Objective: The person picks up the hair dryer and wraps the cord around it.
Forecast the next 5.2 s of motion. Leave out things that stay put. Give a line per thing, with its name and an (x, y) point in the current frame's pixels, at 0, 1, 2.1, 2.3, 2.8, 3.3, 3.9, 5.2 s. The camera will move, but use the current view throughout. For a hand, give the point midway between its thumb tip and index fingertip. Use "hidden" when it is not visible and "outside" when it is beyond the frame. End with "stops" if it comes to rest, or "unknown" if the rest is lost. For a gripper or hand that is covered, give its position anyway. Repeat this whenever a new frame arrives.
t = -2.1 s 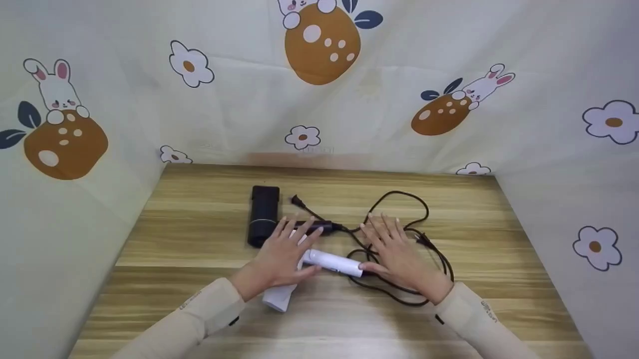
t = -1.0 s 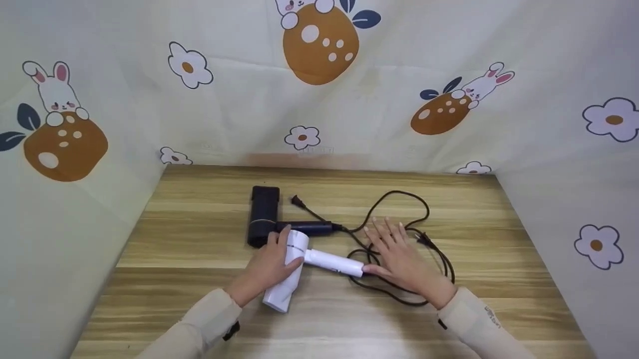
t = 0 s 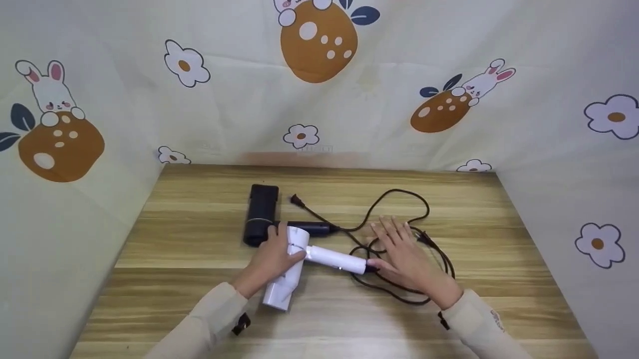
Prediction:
white hair dryer with black cord: (301, 255) (309, 242) (298, 242) (300, 246) (298, 248) (301, 247) (294, 238) (303, 249)
left hand: (291, 239) (296, 232) (291, 229) (294, 232) (293, 236) (295, 234) (284, 223) (297, 234)
right hand: (367, 245) (381, 226) (382, 245) (389, 240) (394, 235) (380, 245) (372, 259) (392, 248)

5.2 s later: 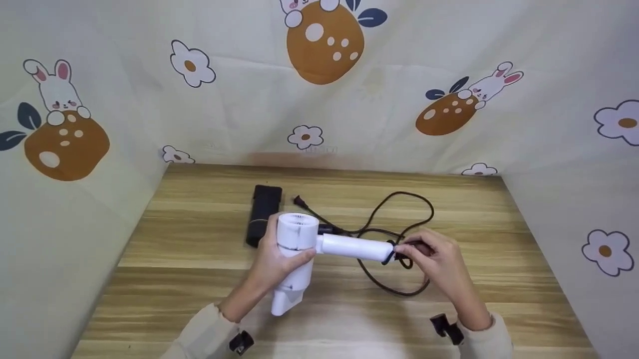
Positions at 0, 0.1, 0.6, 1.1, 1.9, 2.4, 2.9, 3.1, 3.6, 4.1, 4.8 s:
white hair dryer with black cord: (307, 251) (307, 252) (306, 254) (304, 253) (294, 236) (294, 239) (300, 250) (301, 250) (303, 252) (305, 254) (301, 249)
left hand: (300, 236) (301, 237) (301, 238) (299, 234) (284, 220) (285, 224) (291, 234) (292, 235) (296, 238) (299, 238) (294, 232)
right hand: (396, 252) (398, 250) (393, 248) (392, 237) (368, 265) (370, 270) (380, 255) (382, 251) (384, 243) stops

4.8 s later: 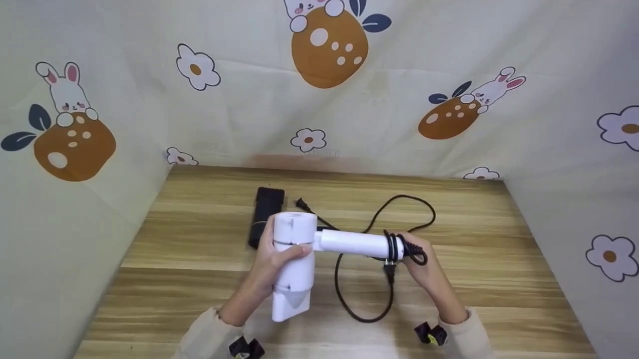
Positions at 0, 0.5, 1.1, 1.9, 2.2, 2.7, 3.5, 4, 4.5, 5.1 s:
white hair dryer with black cord: (305, 251) (299, 243) (294, 241) (314, 260) (317, 260) (316, 261) (305, 243) (305, 244) (304, 243) (311, 248)
left hand: (298, 235) (290, 226) (283, 224) (310, 244) (312, 245) (312, 243) (295, 227) (297, 228) (295, 227) (304, 232)
right hand: (387, 246) (370, 260) (377, 271) (398, 245) (398, 239) (397, 233) (364, 257) (372, 265) (376, 264) (386, 253)

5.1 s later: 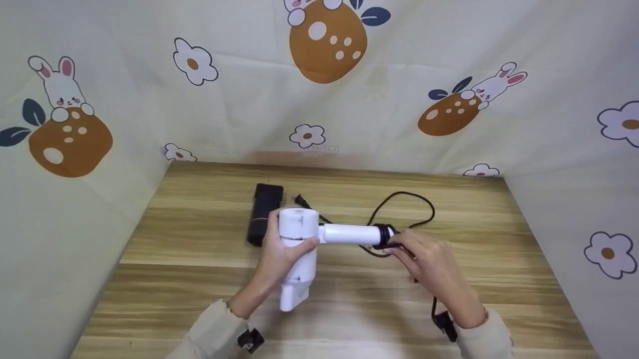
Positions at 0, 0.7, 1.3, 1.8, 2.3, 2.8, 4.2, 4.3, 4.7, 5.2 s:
white hair dryer with black cord: (309, 244) (313, 257) (310, 255) (307, 252) (305, 245) (301, 243) (316, 264) (320, 271) (317, 265) (307, 250)
left hand: (302, 228) (309, 241) (306, 238) (302, 235) (297, 228) (293, 226) (314, 249) (318, 254) (312, 248) (299, 233)
right hand: (384, 250) (390, 245) (390, 237) (379, 261) (371, 262) (372, 265) (389, 246) (388, 243) (388, 238) (373, 250)

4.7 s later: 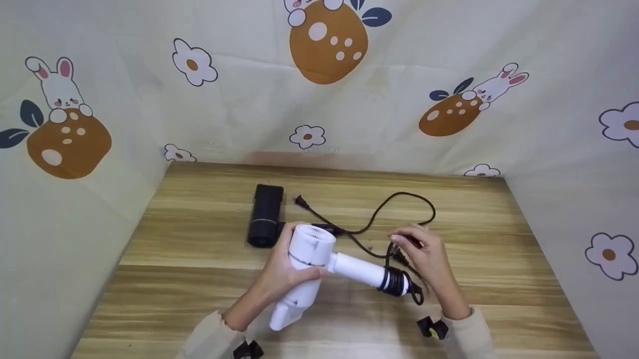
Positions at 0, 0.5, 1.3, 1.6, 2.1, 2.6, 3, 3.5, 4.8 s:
white hair dryer with black cord: (318, 267) (307, 252) (297, 242) (306, 247) (315, 259) (315, 261) (312, 264) (306, 252) (311, 253)
left hand: (313, 251) (300, 235) (290, 226) (298, 231) (310, 244) (311, 246) (308, 247) (299, 235) (305, 237)
right hand: (389, 240) (374, 251) (365, 269) (369, 262) (380, 254) (382, 250) (384, 245) (378, 260) (377, 264)

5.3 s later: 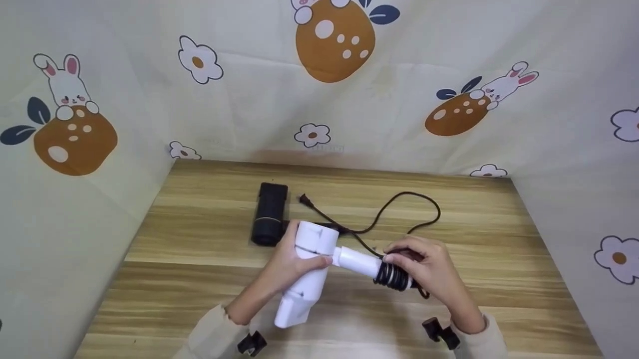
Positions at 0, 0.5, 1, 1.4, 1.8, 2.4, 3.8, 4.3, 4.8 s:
white hair dryer with black cord: (321, 262) (324, 266) (318, 257) (312, 247) (312, 248) (325, 261) (344, 283) (405, 225) (466, 214)
left hand: (318, 246) (321, 249) (313, 240) (304, 229) (305, 230) (321, 244) (341, 272) (321, 254) (306, 262)
right hand: (383, 260) (384, 256) (372, 270) (360, 266) (367, 278) (375, 268) (375, 298) (408, 257) (457, 236)

